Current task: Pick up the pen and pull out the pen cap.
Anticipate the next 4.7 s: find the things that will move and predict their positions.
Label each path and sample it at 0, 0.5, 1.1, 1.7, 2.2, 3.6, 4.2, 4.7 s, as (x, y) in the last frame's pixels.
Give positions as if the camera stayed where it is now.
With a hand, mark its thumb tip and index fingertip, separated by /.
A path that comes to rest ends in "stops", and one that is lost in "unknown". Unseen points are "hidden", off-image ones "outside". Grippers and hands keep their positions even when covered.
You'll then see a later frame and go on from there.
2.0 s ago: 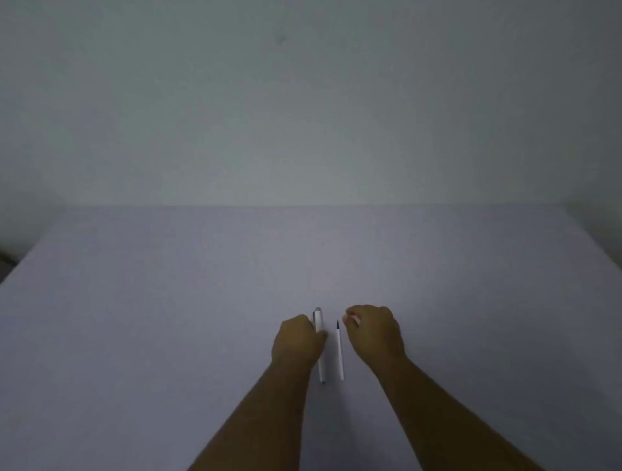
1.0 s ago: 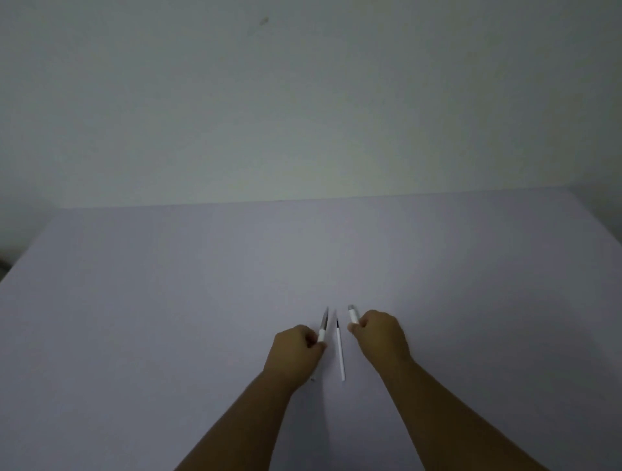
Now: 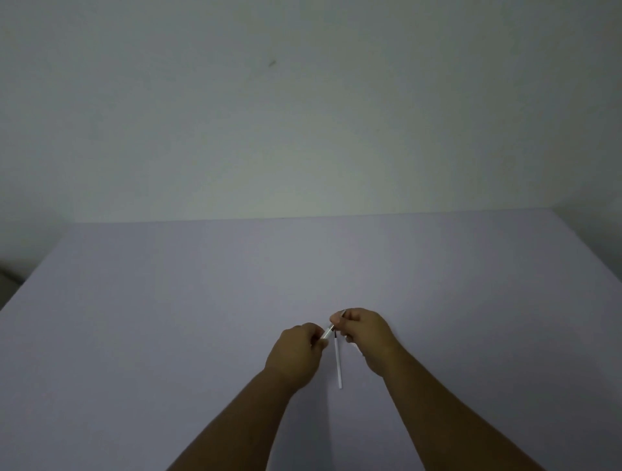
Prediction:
white pen barrel: (324, 337) (328, 332) (327, 331) (326, 329) (324, 331) (328, 331) (317, 339) (315, 351)
silver pen tip cone: (335, 324) (340, 318) (338, 317) (337, 315) (336, 316) (344, 313) (354, 313) hidden
left hand: (322, 332)/(322, 334) (327, 327)/(325, 329) (326, 327)/(324, 329) (324, 326)/(321, 328) (322, 328)/(320, 331) (325, 328)/(324, 330) (317, 338)/(322, 327) (315, 348)/(319, 337)
right hand: (333, 318)/(330, 322) (332, 311)/(334, 322) (331, 310)/(332, 317) (331, 308)/(331, 314) (334, 317)/(329, 312) (338, 311)/(334, 307) (351, 312)/(354, 308) (350, 352)/(349, 349)

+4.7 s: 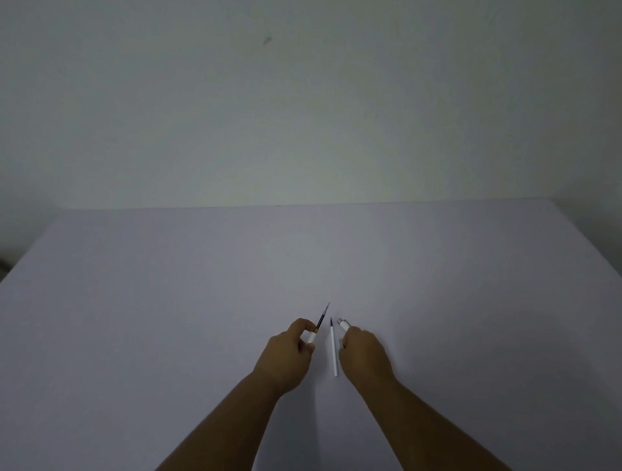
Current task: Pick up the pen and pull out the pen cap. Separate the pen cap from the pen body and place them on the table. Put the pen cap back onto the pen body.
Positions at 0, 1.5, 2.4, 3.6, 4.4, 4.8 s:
silver pen tip cone: hidden (343, 349) (343, 349) (343, 349) (340, 311) (338, 292)
white ink refill: (333, 348) (333, 348) (327, 327) (326, 318) (313, 319) (319, 316)
translucent ink refill: (321, 320) (367, 349) hidden (360, 364) stops
left hand: (311, 337)/(314, 325) (318, 335)/(315, 334) (304, 333)/(299, 334) (320, 332)/(315, 333) (311, 332)/(312, 319) (316, 328)/(317, 318)
right hand: (346, 340)/(345, 337) (367, 330)/(380, 347) (332, 325)/(334, 327) (333, 299)/(333, 310) (336, 324)/(339, 318) (338, 282)/(338, 286)

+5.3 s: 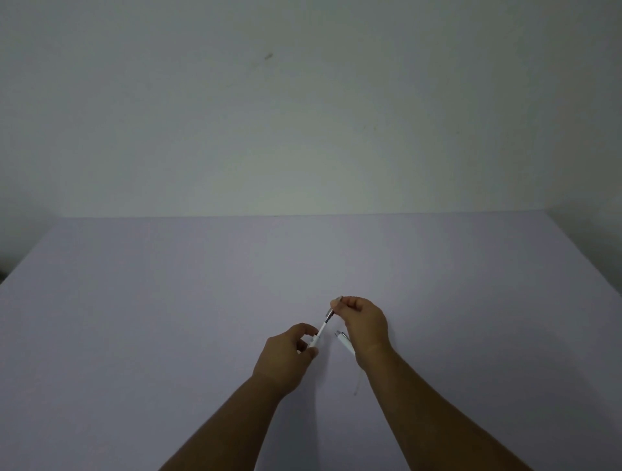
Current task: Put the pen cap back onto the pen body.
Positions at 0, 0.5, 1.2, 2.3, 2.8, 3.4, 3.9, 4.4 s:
white pen barrel: (312, 345) (313, 338) (317, 337) (320, 336) stops
silver pen tip cone: (333, 309) (323, 318) (328, 323) (332, 320) stops
left hand: (316, 341)/(317, 330) (316, 336)/(313, 333) (319, 337)/(316, 334) (324, 338)/(320, 335) (327, 340)/(323, 337) (325, 338)/(319, 334) (329, 339)/(322, 335) (331, 341)/(324, 339)
right hand: (333, 298)/(335, 303) (321, 310)/(317, 309) (316, 310)/(328, 326) (325, 316)/(324, 317) stops

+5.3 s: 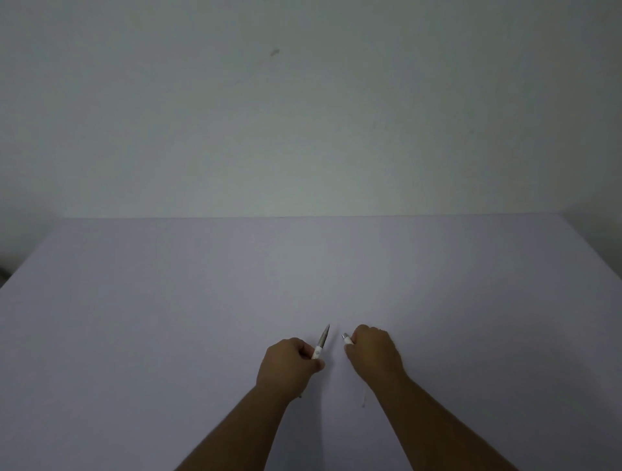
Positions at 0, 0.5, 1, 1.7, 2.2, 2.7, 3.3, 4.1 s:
white pen cap with clip: (348, 340) (348, 311) (334, 328) (333, 333) (326, 341) (321, 339) stops
translucent ink refill: (365, 395) (365, 395) (365, 395) (365, 395) (365, 395) (352, 385) (351, 360) (349, 361)
right hand: (347, 333)/(356, 340) (352, 308)/(348, 310) (336, 322)/(329, 329) (334, 325)/(329, 335) (366, 330)/(365, 337) (368, 359)/(370, 354) (345, 347)/(347, 349) (341, 349)/(346, 349)

